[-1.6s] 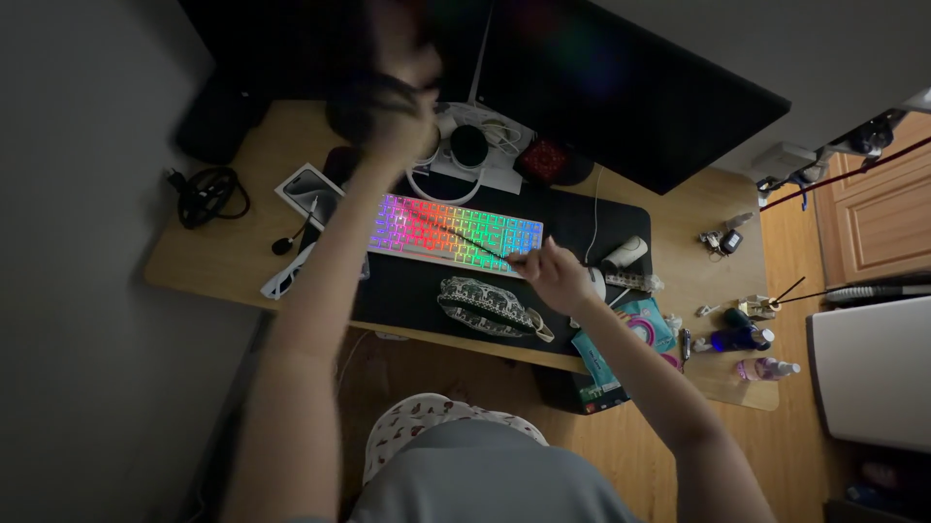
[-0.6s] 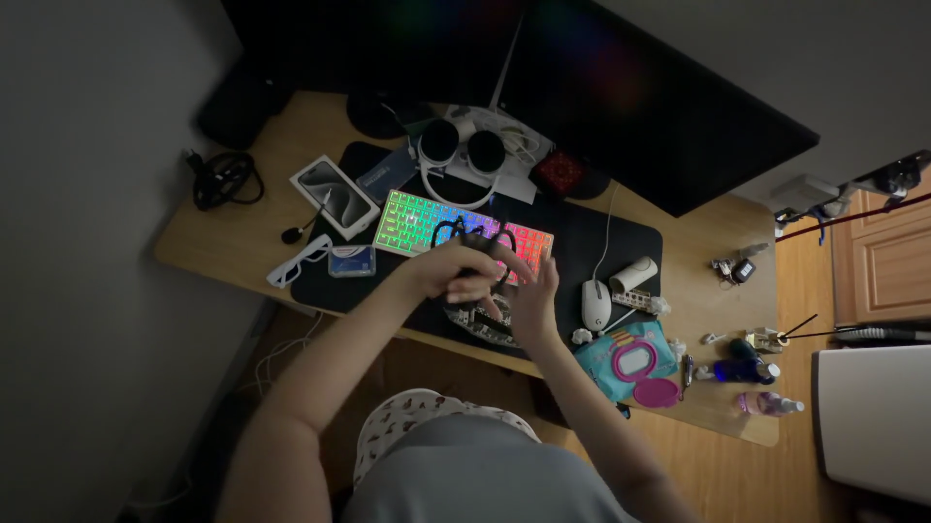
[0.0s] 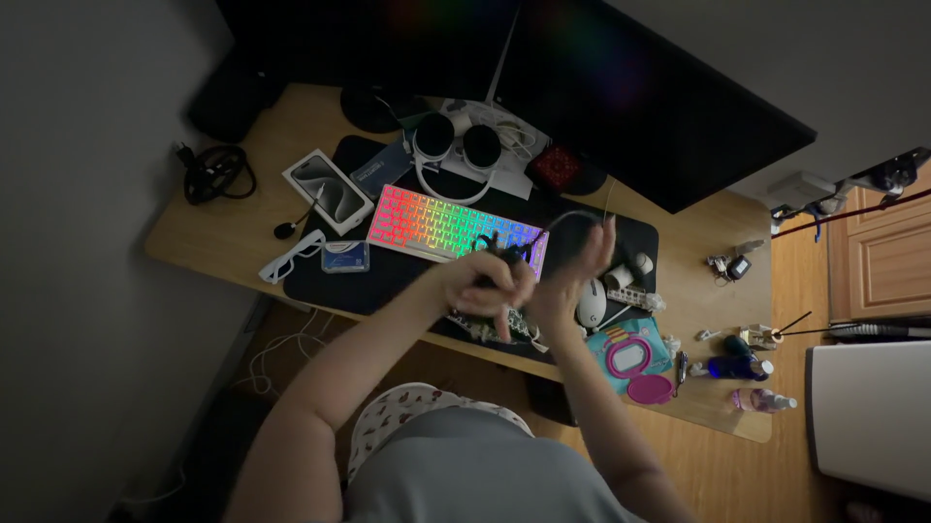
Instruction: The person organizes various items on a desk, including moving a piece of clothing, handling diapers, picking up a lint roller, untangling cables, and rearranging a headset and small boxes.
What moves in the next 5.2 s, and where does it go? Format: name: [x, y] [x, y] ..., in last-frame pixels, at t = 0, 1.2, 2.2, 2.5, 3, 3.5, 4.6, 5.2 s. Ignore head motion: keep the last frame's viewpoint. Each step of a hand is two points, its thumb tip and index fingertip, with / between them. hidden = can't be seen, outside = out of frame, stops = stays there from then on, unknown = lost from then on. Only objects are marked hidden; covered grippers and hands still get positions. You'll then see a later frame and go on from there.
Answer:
black power cable: [503, 261] [397, 222] [139, 156] [143, 162] [170, 170] [171, 170] [193, 179] [193, 179]
left hand: [506, 280]/[511, 300] [390, 230]/[371, 212] [139, 166]/[109, 150] [157, 167]/[97, 153] [218, 190]/[186, 148] [267, 193]/[224, 150] [337, 206]/[290, 188] [337, 207]/[301, 200]
right hand: [524, 255]/[585, 233] [433, 181]/[431, 196] [235, 190]/[237, 184] [353, 224]/[349, 219] [373, 244]/[369, 243] [401, 253]/[398, 249] [378, 269]/[374, 266] [419, 298]/[417, 292]

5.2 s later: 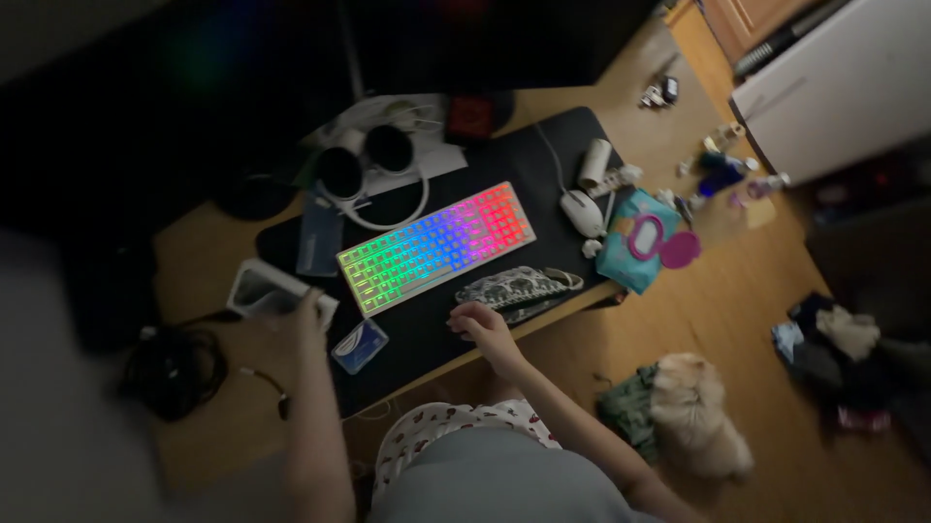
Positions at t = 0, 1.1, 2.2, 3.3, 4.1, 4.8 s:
white phone box: [279, 296] [218, 261] [161, 279] stops
flat blue box: [320, 232] [320, 232] [340, 223] [204, 260] [184, 256] [184, 256]
white headset: [370, 171] [370, 171] [370, 171] [370, 171] [379, 173] [401, 189]
left hand: [315, 289]/[275, 306] [271, 278]/[211, 266] [344, 243]/[310, 247] [209, 286]/[186, 294] [368, 217]/[377, 216] [343, 204]/[361, 183]
right hand: [460, 319]/[452, 314] [448, 318]/[440, 315] [442, 313]/[434, 310] [452, 304]/[445, 300] [470, 291]/[463, 287] [411, 213]/[454, 164]

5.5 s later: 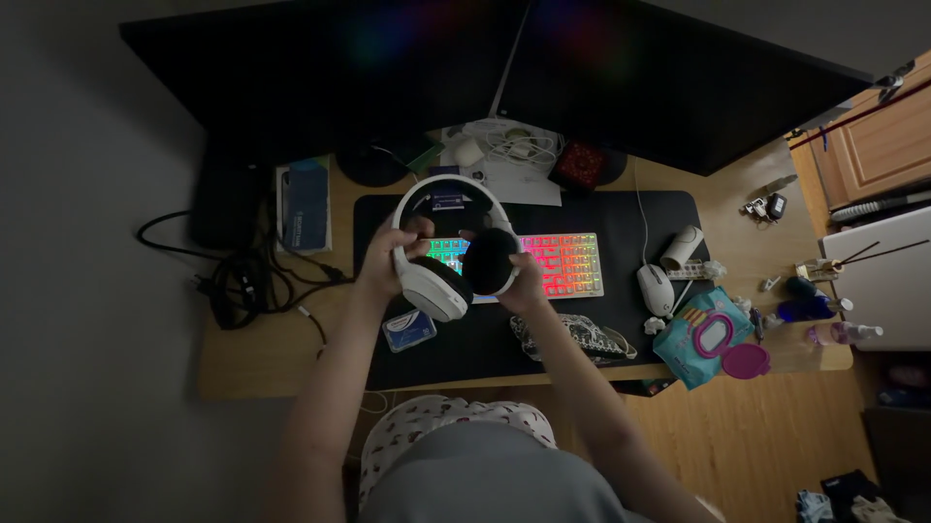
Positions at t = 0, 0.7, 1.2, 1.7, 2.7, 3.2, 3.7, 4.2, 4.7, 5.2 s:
white headset: [454, 250] [214, 4] outside outside [208, 87] stops
green card sleeve: [423, 157] [423, 157] [423, 157] [423, 157] [423, 157] [423, 157] [434, 149] [415, 179] [480, 228] [492, 235]
left hand: [409, 236]/[419, 214] [168, 29]/outside outside [199, 6]/outside [257, 86]/[182, 66] [428, 158]/[415, 133] [432, 172]/[418, 142] [407, 203]/[398, 158] [471, 251]/[468, 195] [484, 246]/[479, 206]
right hand: [513, 257]/[481, 226] outside outside outside [532, 251]/[527, 243] [546, 291]/[541, 283] [550, 298]/[544, 290] [523, 286]/[515, 281] [492, 231]/[484, 224] [508, 231]/[489, 234]

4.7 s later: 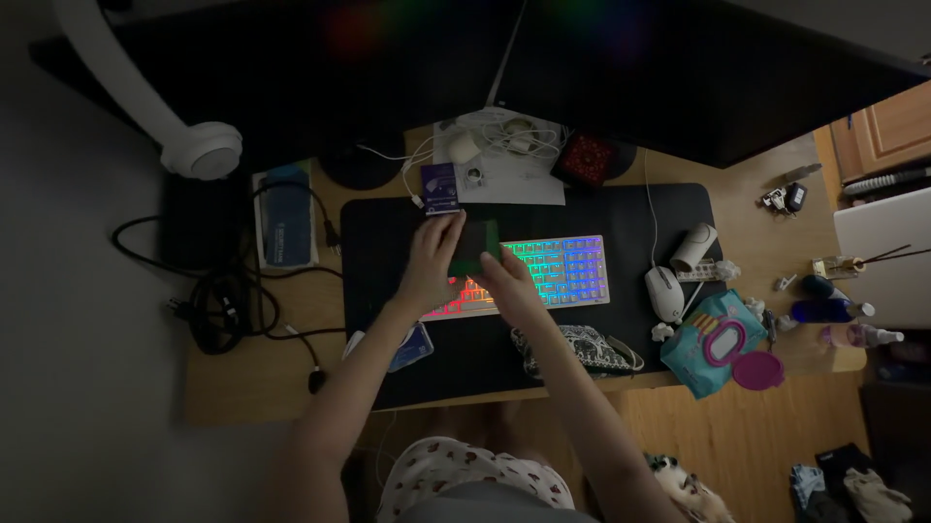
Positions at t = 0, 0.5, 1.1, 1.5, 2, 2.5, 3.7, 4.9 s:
green card sleeve: [474, 247] [488, 256] [523, 275] [466, 264] [274, 219] stops
dark gray card holder: hidden hidden [445, 242] [440, 317] [298, 264] [318, 306] [365, 260] [359, 249]
small purple packet: [439, 187] [439, 187] [439, 187] [439, 187] [439, 187] [439, 187] [422, 197] [427, 217]
left hand: [465, 274]/[460, 215] [479, 271]/[473, 228] [440, 241]/[448, 218] [445, 279]/[446, 275] [268, 241]/[271, 236] [308, 277]/[309, 273] [357, 252]/[342, 234] [344, 249]/[343, 240]
right hand: [488, 252]/[479, 242] [506, 252]/[485, 254] [536, 238]/[509, 240] [468, 257]/[483, 238] [425, 259]/[418, 253] [485, 226]/[484, 220] [425, 199]/[432, 196] [461, 176]/[491, 168]

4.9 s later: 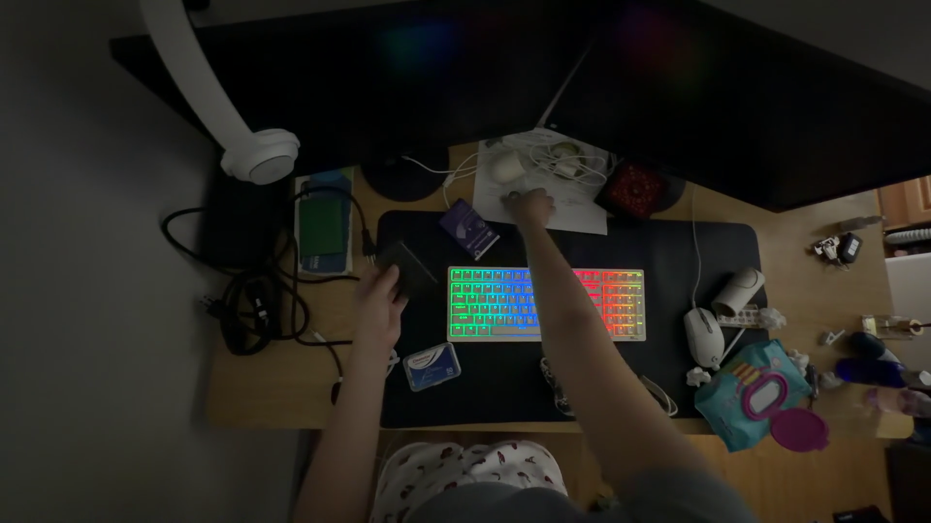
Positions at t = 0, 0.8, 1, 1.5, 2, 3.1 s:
dark gray card holder: [407, 270] [455, 271] [474, 269] [485, 284] [479, 296] [366, 326]
small orange and black card pack: [514, 200] [558, 249] [569, 251] [540, 271] [502, 295] [380, 320]
left hand: [393, 270]/[391, 259] [441, 267]/[446, 254] [458, 268]/[461, 256] [468, 268]/[476, 245] [479, 289]/[470, 266] [360, 320]/[364, 304]
right hand: [505, 198]/[536, 193] [565, 245]/[545, 234] [567, 250]/[539, 228] [530, 281]/[535, 244] [484, 325]/[474, 311] [457, 246]/[476, 221]

